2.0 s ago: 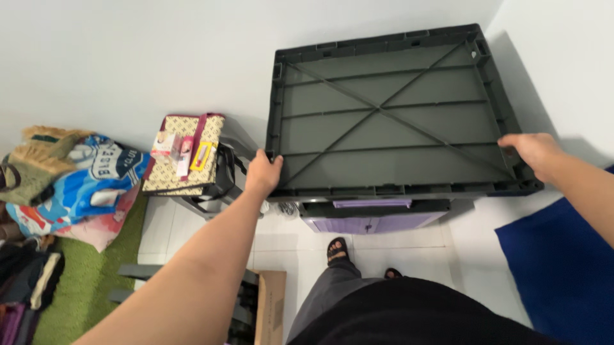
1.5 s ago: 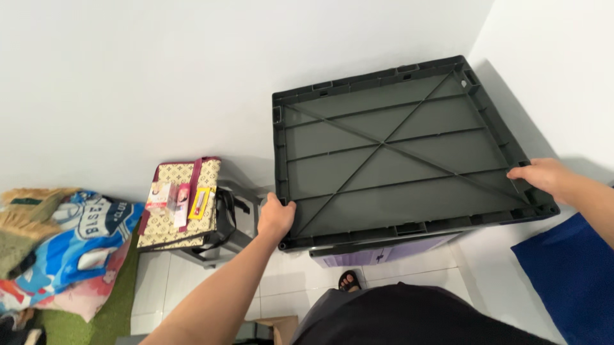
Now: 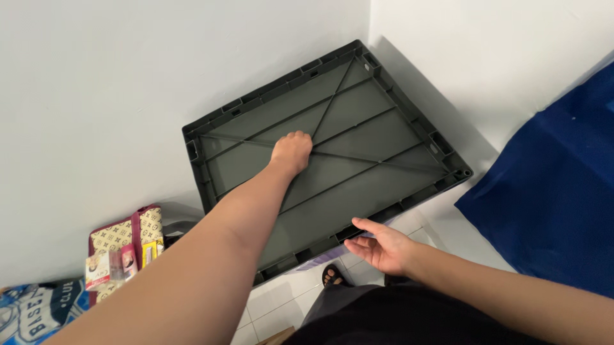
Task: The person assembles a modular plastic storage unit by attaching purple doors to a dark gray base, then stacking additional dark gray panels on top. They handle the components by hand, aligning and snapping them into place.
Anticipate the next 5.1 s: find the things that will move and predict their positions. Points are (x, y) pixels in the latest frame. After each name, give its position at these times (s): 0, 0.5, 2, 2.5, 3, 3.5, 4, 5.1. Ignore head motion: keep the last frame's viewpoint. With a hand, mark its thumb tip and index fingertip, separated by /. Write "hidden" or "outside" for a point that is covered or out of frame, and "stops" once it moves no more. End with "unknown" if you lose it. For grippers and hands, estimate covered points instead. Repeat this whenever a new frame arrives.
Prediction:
large dark gray plastic panel: (315, 150) (295, 119) (135, 135) (238, 125) (275, 146) (280, 155) stops
left hand: (301, 153)/(303, 144) (286, 120)/(280, 114) (15, 115)/(74, 90) (33, 231)/(75, 213) (178, 236)/(190, 246) (191, 240)/(199, 255) (188, 252)/(201, 262) (187, 254)/(199, 263)
right hand: (354, 219)/(353, 229) (349, 177)/(354, 171) (330, 154)/(321, 171) (393, 117)/(397, 142) (410, 121)/(423, 146) (408, 128)/(422, 148) (408, 131)/(420, 146) (412, 131)/(422, 151)

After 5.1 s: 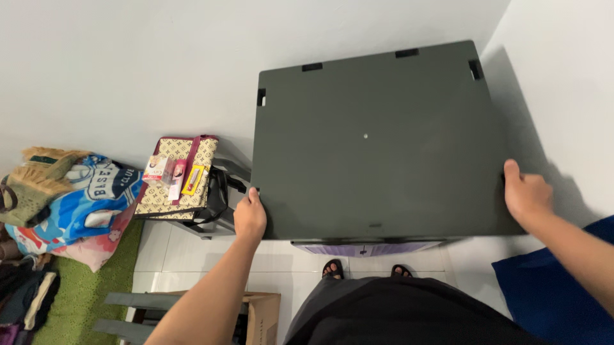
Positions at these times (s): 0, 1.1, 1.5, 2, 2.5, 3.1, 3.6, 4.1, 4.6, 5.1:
large dark gray plastic panel: (366, 137) (361, 138) (354, 140) (360, 144) (362, 145) (361, 138) (354, 136) (353, 139) (353, 139) (344, 140)
left hand: (252, 188)/(255, 200) (250, 186)/(253, 197) (245, 191)/(248, 202) (246, 191)/(247, 203) (248, 196)/(247, 199) (249, 189)/(248, 184) (246, 200)/(253, 195) (248, 203)/(253, 197) (239, 187)/(252, 194) (234, 176)/(254, 190)
right hand: (509, 163)/(508, 187) (501, 154)/(505, 178) (497, 156)/(498, 180) (505, 165)/(505, 188) (510, 167)/(506, 189) (504, 166)/(505, 193) (493, 159)/(504, 187) (484, 157)/(499, 184) (494, 161)/(508, 189) (471, 161)/(469, 180)

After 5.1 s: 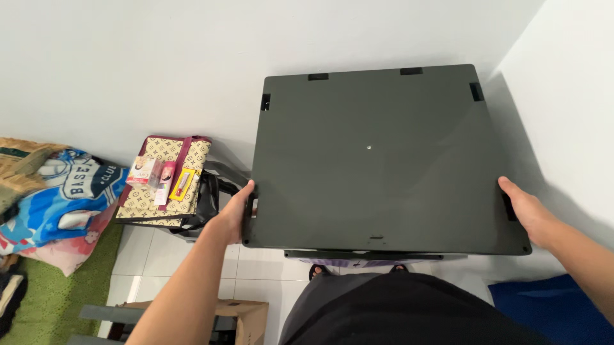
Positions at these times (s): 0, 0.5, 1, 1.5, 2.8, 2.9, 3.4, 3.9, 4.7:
left hand: (251, 181)/(270, 196) (263, 187)/(267, 205) (266, 185)/(269, 204) (266, 188)/(269, 204) (265, 189)/(265, 200) (260, 190)/(265, 201) (259, 192)/(262, 196) (256, 207)/(262, 211) (265, 214)/(269, 212)

